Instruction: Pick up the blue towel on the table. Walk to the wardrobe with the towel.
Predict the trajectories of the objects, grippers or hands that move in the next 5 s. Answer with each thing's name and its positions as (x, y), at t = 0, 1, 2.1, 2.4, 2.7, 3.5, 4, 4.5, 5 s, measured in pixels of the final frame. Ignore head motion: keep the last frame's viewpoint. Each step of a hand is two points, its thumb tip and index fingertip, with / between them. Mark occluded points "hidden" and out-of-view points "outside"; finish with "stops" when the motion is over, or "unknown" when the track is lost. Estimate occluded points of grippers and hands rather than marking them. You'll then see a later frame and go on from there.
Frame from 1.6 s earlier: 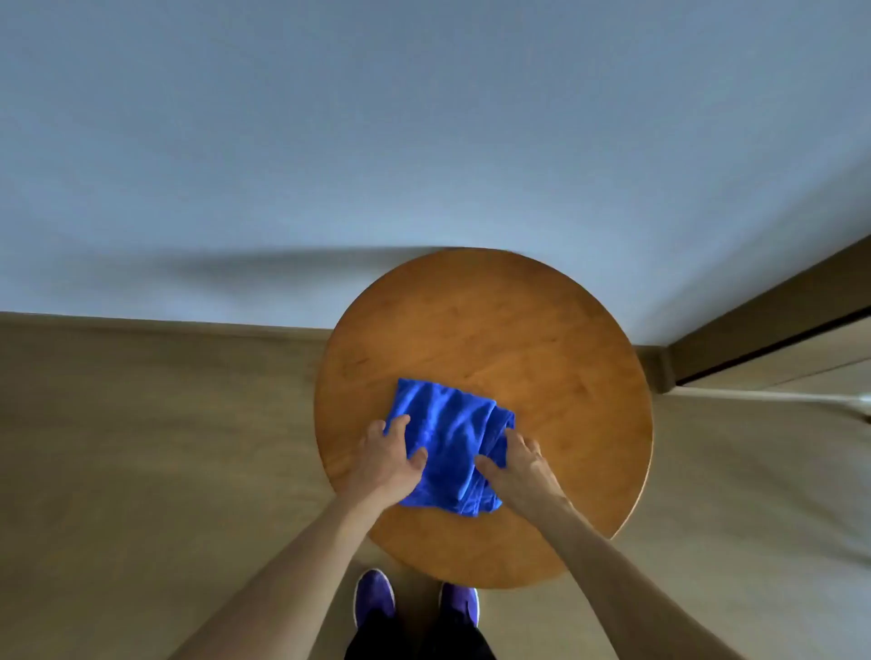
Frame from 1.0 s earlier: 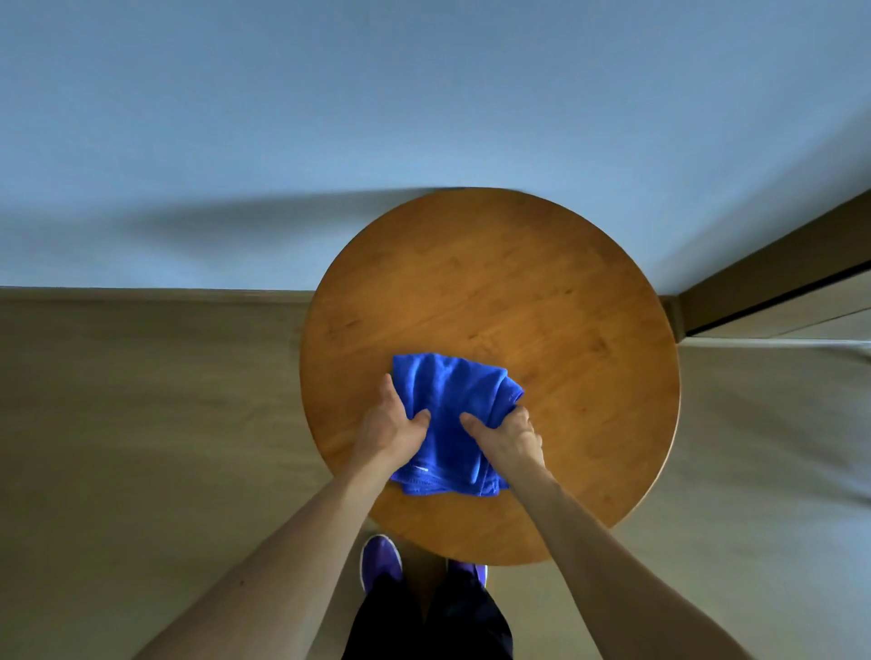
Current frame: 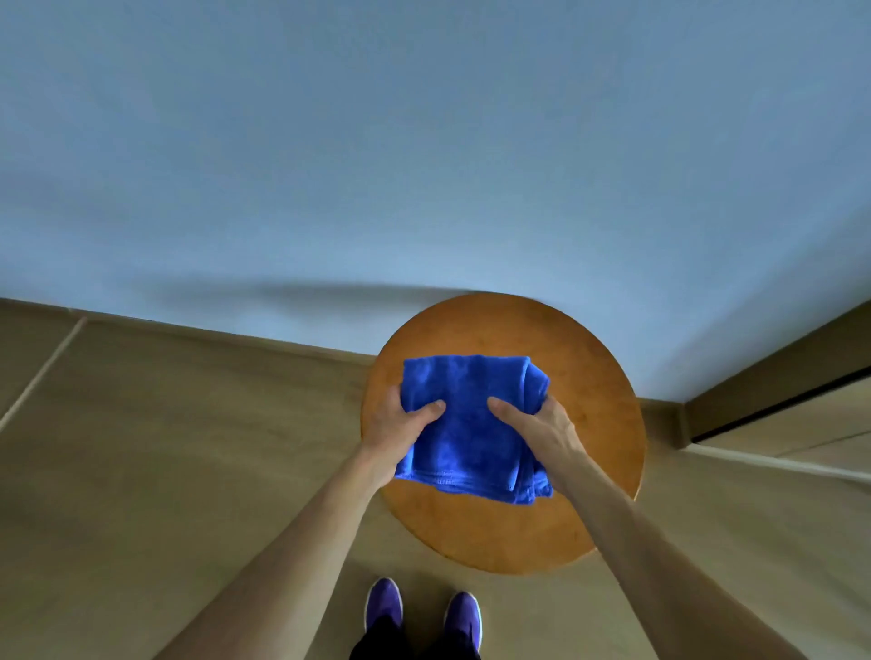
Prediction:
blue towel: (471, 427) outside outside outside outside outside outside outside outside
left hand: (445, 401)/(439, 385) outside outside outside outside outside outside outside outside
right hand: (492, 400)/(504, 392) outside outside outside outside outside outside outside outside

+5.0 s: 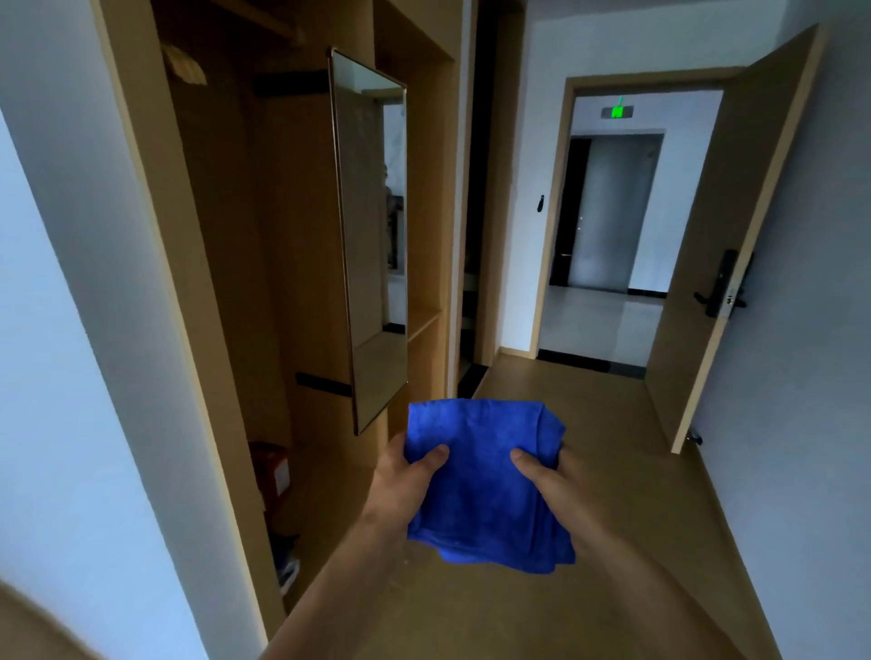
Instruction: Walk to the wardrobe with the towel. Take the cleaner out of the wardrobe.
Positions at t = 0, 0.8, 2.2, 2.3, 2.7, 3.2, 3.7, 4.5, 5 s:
blue towel: (486, 483) (527, 402) (492, 336) (489, 337) (471, 332) (451, 321) (438, 314) (435, 300) (431, 290)
left hand: (446, 441)/(430, 431) (494, 378)/(486, 379) (468, 324)/(467, 329) (465, 324)/(464, 330) (446, 319)/(447, 326) (429, 312)/(428, 317) (422, 312)/(419, 314) (414, 295)/(401, 300) (402, 295)/(375, 292)
right hand: (513, 442)/(515, 439) (545, 376)/(545, 372) (493, 316)/(496, 314) (489, 316)/(491, 314) (472, 314)/(473, 317) (447, 307)/(445, 308) (436, 302)/(435, 302) (434, 288)/(435, 290) (427, 282)/(431, 286)

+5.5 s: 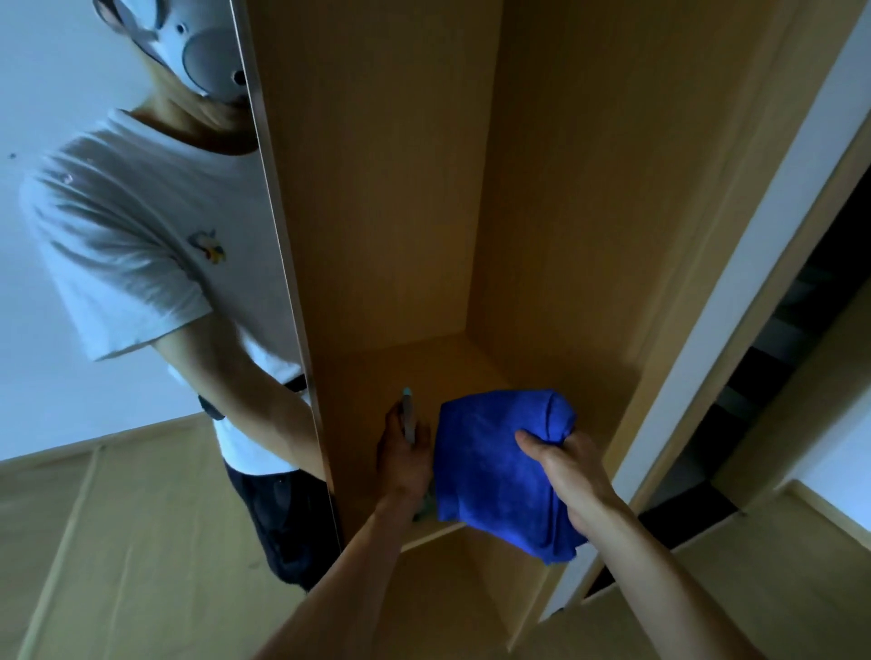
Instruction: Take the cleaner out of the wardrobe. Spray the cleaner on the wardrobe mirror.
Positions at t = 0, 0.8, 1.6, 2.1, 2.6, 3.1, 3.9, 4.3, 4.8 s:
blue towel: (502, 469) (539, 480) (300, 634) outside outside outside outside outside outside
teal spray bottle: (415, 460) (467, 517) outside outside hidden hidden hidden outside outside
left hand: (421, 419)/(402, 398) (485, 418)/(480, 436) (199, 606)/(169, 546) outside unknown
right hand: (513, 429)/(519, 435) (531, 450)/(513, 431) (240, 590)/(237, 506) outside unknown

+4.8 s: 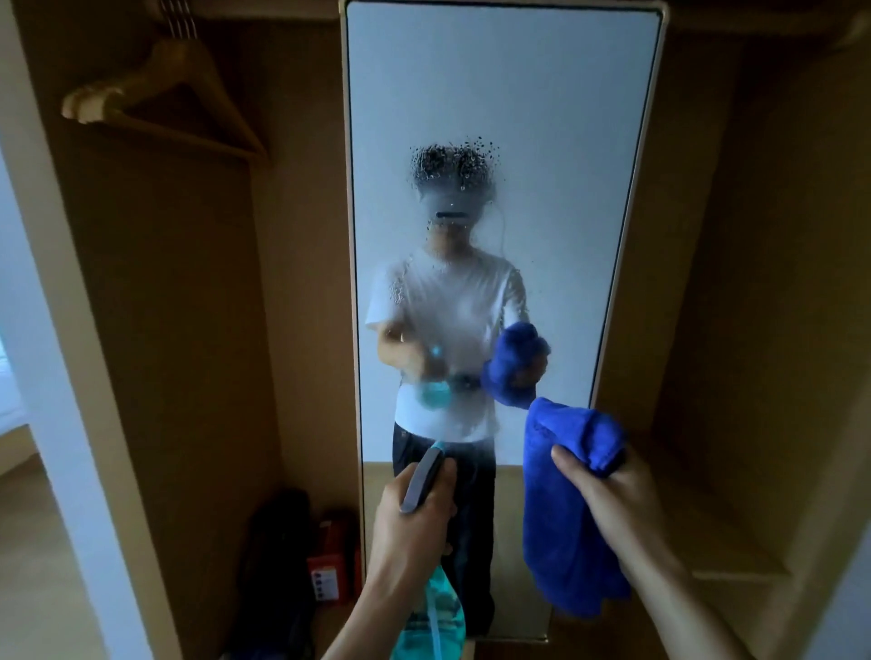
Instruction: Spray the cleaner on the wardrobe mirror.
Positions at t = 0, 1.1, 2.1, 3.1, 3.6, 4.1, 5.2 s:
blue towel: (573, 501) (540, 605) (542, 632) (551, 372) (588, 322) (628, 325) (585, 423)
teal spray bottle: (430, 574) outside outside (439, 384) (445, 302) (514, 334) (443, 478)
left hand: (451, 462)/(456, 493) (432, 601)/(434, 627) (449, 613)/(449, 634) (453, 283)/(464, 288) (431, 187)/(445, 208) (550, 217)/(555, 238) (426, 382)/(437, 402)
right hand: (553, 451)/(565, 451) (520, 555)/(533, 565) (521, 580)/(540, 601) (529, 331)/(547, 303) (566, 266)/(583, 276) (611, 277)/(623, 262) (562, 380)/(571, 382)

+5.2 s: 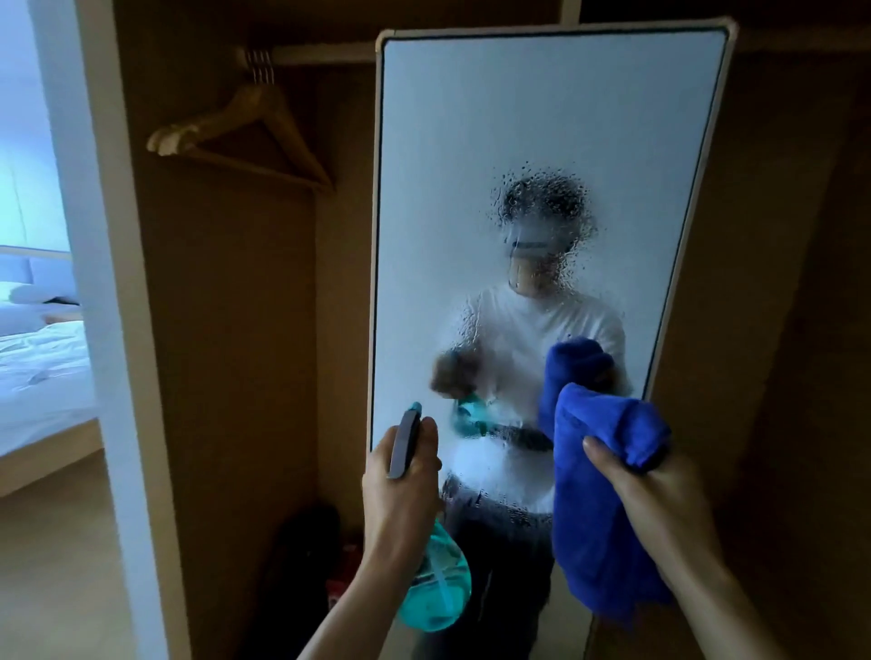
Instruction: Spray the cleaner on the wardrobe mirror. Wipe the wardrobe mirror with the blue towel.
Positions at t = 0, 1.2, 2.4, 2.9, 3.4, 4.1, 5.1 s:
blue towel: (607, 497) (599, 649) (527, 652) (521, 575) (473, 446) (420, 272) (462, 54)
teal spray bottle: (427, 535) outside outside (382, 623) (345, 480) (333, 289) (342, 181)
left hand: (424, 423)/(435, 447) (498, 616)/(503, 623) (401, 658)/outside (393, 535)/(391, 537) (358, 379)/(357, 387) (356, 238)/(332, 233) (366, 136)/(345, 112)
right hand: (584, 441)/(594, 445) (578, 596)/(592, 603) (506, 605)/(524, 576) (497, 534)/(516, 499) (454, 406)/(479, 365) (412, 257)/(414, 215) (437, 85)/(387, 12)

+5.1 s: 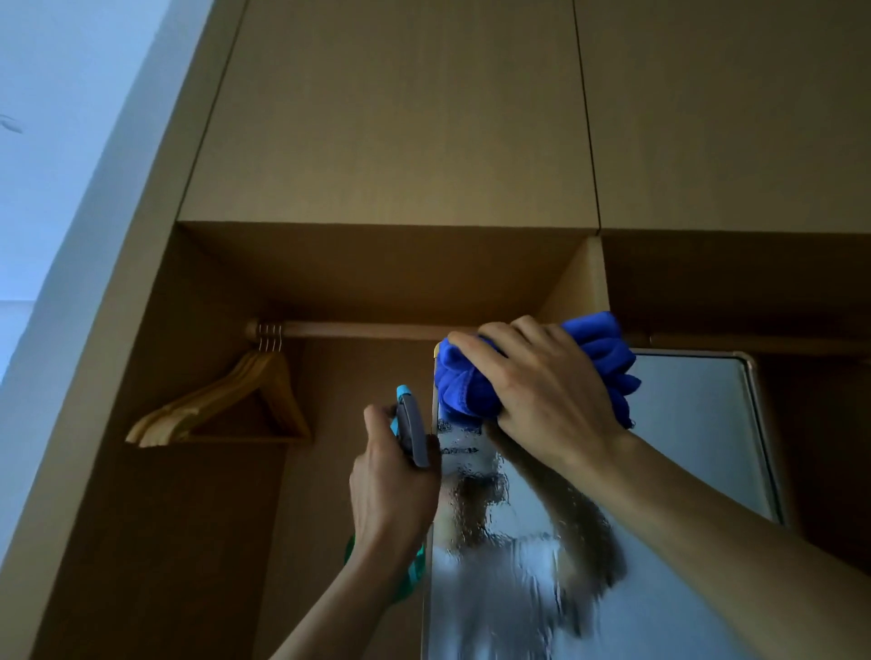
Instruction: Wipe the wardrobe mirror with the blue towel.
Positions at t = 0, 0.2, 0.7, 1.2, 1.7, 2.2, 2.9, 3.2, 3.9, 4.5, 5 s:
blue towel: (538, 372) (536, 412) (537, 369) (545, 496) (533, 373) (577, 395) (608, 469) (626, 383) (643, 447) (680, 444) (695, 424)
teal spray bottle: (400, 493) (400, 503) (397, 521) (394, 560) (403, 551) (415, 547) (426, 544) (426, 543) (426, 543) (428, 540) (461, 520)
left hand: (429, 439)/(409, 416) (427, 447)/(406, 421) (426, 459)/(404, 435) (425, 487)/(403, 460) (433, 471)/(414, 451) (443, 459)/(420, 440) (454, 461)/(427, 445) (453, 457)/(424, 442) (469, 479)/(438, 453) (471, 490)/(440, 456) (524, 466)/(486, 427)
right hand: (505, 392)/(463, 335) (499, 439)/(460, 380) (498, 389)/(466, 332) (515, 516)/(463, 465) (493, 396)/(462, 340) (538, 412)/(504, 359) (568, 478)/(524, 440) (588, 395)/(555, 342) (607, 453)/(568, 399) (632, 464)/(600, 405) (645, 440)/(617, 381)

